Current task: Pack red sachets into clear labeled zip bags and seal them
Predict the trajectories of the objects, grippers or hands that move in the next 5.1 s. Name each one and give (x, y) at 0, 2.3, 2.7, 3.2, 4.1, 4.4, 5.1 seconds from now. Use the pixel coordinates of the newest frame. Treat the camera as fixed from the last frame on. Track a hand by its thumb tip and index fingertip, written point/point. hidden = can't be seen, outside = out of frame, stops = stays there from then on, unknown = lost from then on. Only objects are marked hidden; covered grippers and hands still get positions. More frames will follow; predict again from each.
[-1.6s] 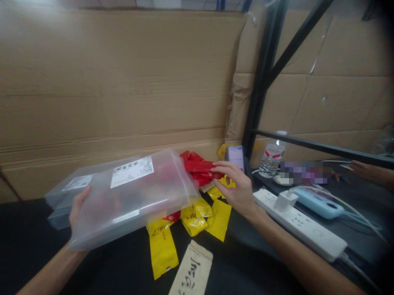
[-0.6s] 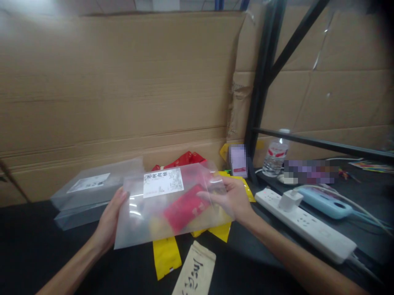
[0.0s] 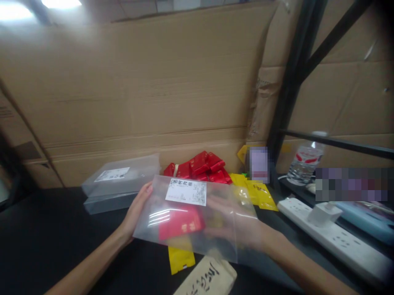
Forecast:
clear labeled zip bag: (198, 217) (170, 181) (168, 174) (170, 176) (175, 187) (179, 190) (208, 219)
red sachet: (181, 222) (144, 182) (141, 181) (142, 182) (146, 185) (148, 184) (161, 203)
red sachet: (189, 211) (189, 211) (188, 209) (197, 199) (242, 177) (234, 176) (213, 199)
left hand: (154, 188)/(157, 183) (147, 190)/(150, 179) (142, 186)/(146, 175) (143, 186)/(146, 178) (149, 193)/(153, 186) (157, 192)/(155, 187) (172, 205)/(168, 189)
right hand: (206, 237)/(190, 199) (237, 177)/(231, 182) (201, 224)/(193, 206) (204, 208)/(200, 204) (247, 177)/(247, 176) (236, 184)/(236, 173) unknown

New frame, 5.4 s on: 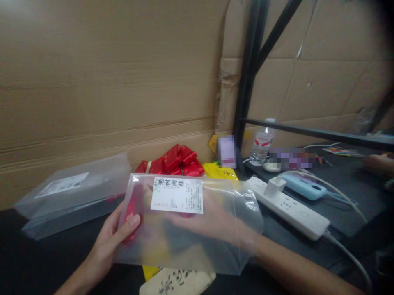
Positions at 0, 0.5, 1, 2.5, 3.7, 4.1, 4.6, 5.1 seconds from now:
clear labeled zip bag: (188, 223) (188, 223) (197, 232) (132, 179) (125, 176) (128, 177) (134, 178) (143, 184)
red sachet: (132, 215) (130, 215) (153, 234) (104, 204) (98, 203) (99, 203) (104, 202) (107, 201)
red sachet: (172, 210) (170, 218) (140, 223) (95, 194) (91, 192) (92, 192) (98, 194) (102, 198)
red sachet: hidden hidden hidden (191, 169) (191, 169) (194, 172) (211, 148) (204, 157)
left hand: (141, 213)/(141, 194) (140, 214)/(141, 195) (147, 223)/(148, 200) (115, 196)/(106, 186) (112, 193)/(101, 184) (113, 194)/(103, 186) (117, 197)/(108, 187) (119, 201)/(115, 192)
right hand: (171, 221)/(160, 200) (183, 230)/(167, 195) (173, 240)/(159, 205) (195, 176)/(190, 164) (194, 176)/(188, 158) (199, 174)/(196, 163) (216, 154)/(222, 148) (223, 149)/(221, 155)

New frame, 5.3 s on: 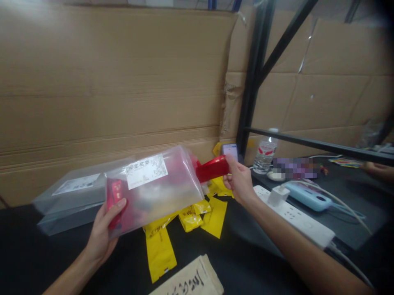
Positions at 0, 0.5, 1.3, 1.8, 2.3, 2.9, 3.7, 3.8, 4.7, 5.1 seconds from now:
clear labeled zip bag: (154, 188) (158, 196) (158, 190) (163, 194) (170, 201) (179, 213) (195, 224) (193, 220) (218, 219) (226, 210)
red sachet: (119, 204) (125, 208) (123, 205) (126, 208) (131, 211) (134, 219) (145, 227) (146, 224) hidden hidden
red sachet: (115, 200) (122, 202) (119, 199) (123, 203) (129, 206) (132, 213) (146, 219) (145, 216) hidden hidden
red sachet: (212, 170) (215, 167) (197, 171) (193, 177) (186, 196) (179, 214) (182, 226) (186, 212) (176, 213) (188, 202)
left hand: (130, 202)/(128, 193) (135, 206)/(127, 191) (130, 203)/(125, 191) (133, 206)/(129, 195) (138, 211)/(134, 195) (140, 219)/(135, 196) (153, 228)/(148, 201) (152, 225)/(147, 202) (181, 215)/(171, 191) (192, 204)/(182, 187)
right hand: (228, 155)/(223, 167) (229, 155)/(226, 163) (217, 164)/(215, 178) (215, 167)/(202, 167) (203, 188)/(196, 185) (197, 216)/(182, 196) (192, 240)/(176, 204) (189, 235)/(177, 203) (184, 249)/(168, 202) (192, 237)/(177, 202)

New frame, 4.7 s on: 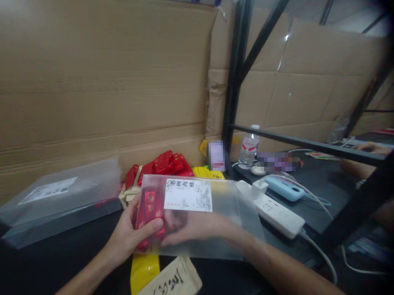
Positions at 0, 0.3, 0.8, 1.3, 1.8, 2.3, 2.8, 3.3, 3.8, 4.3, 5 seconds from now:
clear labeled zip bag: (198, 218) (207, 208) (201, 207) (112, 164) (97, 162) (104, 165) (113, 170) (114, 169) (117, 169) (146, 188) (162, 200)
red sachet: (154, 216) (163, 205) (154, 204) (72, 186) (61, 187) (63, 188) (72, 191) (76, 190) (74, 194) (101, 202) (112, 211)
red sachet: hidden hidden hidden hidden hidden hidden (167, 175) (168, 171) (186, 151) (175, 174) (148, 213)
beige paper packets with calligraphy: (169, 284) (169, 284) (169, 284) (169, 284) (173, 280) (156, 206) (144, 219) stops
left hand: (160, 218)/(154, 193) (171, 206)/(165, 188) (168, 211)/(160, 191) (100, 188)/(91, 175) (91, 185)/(79, 171) (91, 187)/(83, 176) (96, 189)/(90, 182) (99, 189)/(91, 181) (95, 192)/(91, 184) (117, 204)/(112, 191) (125, 214)/(123, 197)
right hand: (162, 252)/(148, 206) (170, 240)/(156, 205) (177, 217)/(163, 210) (205, 167)/(208, 171) outside/(169, 294) (168, 210)/(164, 202) (173, 174)/(164, 169) (175, 173)/(164, 168) (196, 147)/(195, 147) (184, 180)/(187, 176) (168, 207)/(163, 200)

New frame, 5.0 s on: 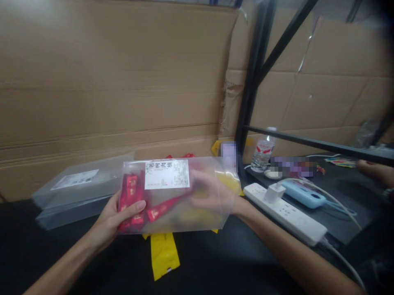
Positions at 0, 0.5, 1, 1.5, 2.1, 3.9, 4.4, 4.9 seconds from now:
clear labeled zip bag: (179, 194) (189, 204) (180, 199) (141, 165) (149, 175) (167, 190) (179, 201) (182, 204)
red sachet: (169, 204) (146, 205) (137, 201) (106, 180) (114, 186) (128, 199) (135, 206) (138, 208)
red sachet: hidden hidden hidden hidden hidden (180, 196) (172, 210) (179, 201)
left hand: (146, 203)/(142, 189) (156, 209)/(153, 194) (152, 202)/(149, 190) (123, 183)/(119, 172) (131, 188)/(126, 178) (140, 201)/(134, 185) (146, 211)/(141, 187) (149, 213)/(144, 186)
right hand: (188, 200)/(183, 193) (178, 238)/(164, 210) (191, 197)/(179, 194) (202, 177)/(190, 165) (199, 184)/(192, 177) (195, 192)/(199, 191) (187, 206)/(181, 197) (186, 209)/(180, 206)

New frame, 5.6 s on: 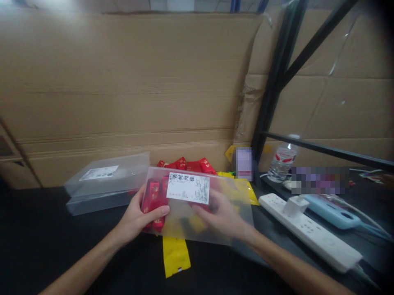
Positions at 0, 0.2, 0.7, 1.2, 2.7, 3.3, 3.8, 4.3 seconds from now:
clear labeled zip bag: (197, 206) (199, 206) (192, 199) (198, 206) (161, 168) (178, 185) (193, 203) (201, 207)
red sachet: (156, 204) (156, 205) (151, 200) (155, 205) (130, 183) (139, 193) (154, 206) (160, 206)
red sachet: (198, 203) (199, 207) (190, 199) (174, 214) (142, 178) (152, 189) (166, 204) (168, 205)
red sachet: hidden hidden hidden hidden (215, 173) (211, 174) (202, 195) (176, 209)
left hand: (167, 210)/(161, 186) (167, 210)/(161, 187) (163, 205)/(158, 184) (167, 210)/(162, 187) (146, 184)/(137, 172) (155, 198)/(147, 179) (168, 212)/(162, 190) (175, 210)/(168, 192)
right hand: (193, 212)/(187, 189) (191, 225)/(185, 191) (206, 199)/(200, 199) (195, 213)/(193, 180) (220, 177)/(216, 175) (219, 184)/(219, 176) (201, 203)/(195, 191) (194, 240)/(187, 212)

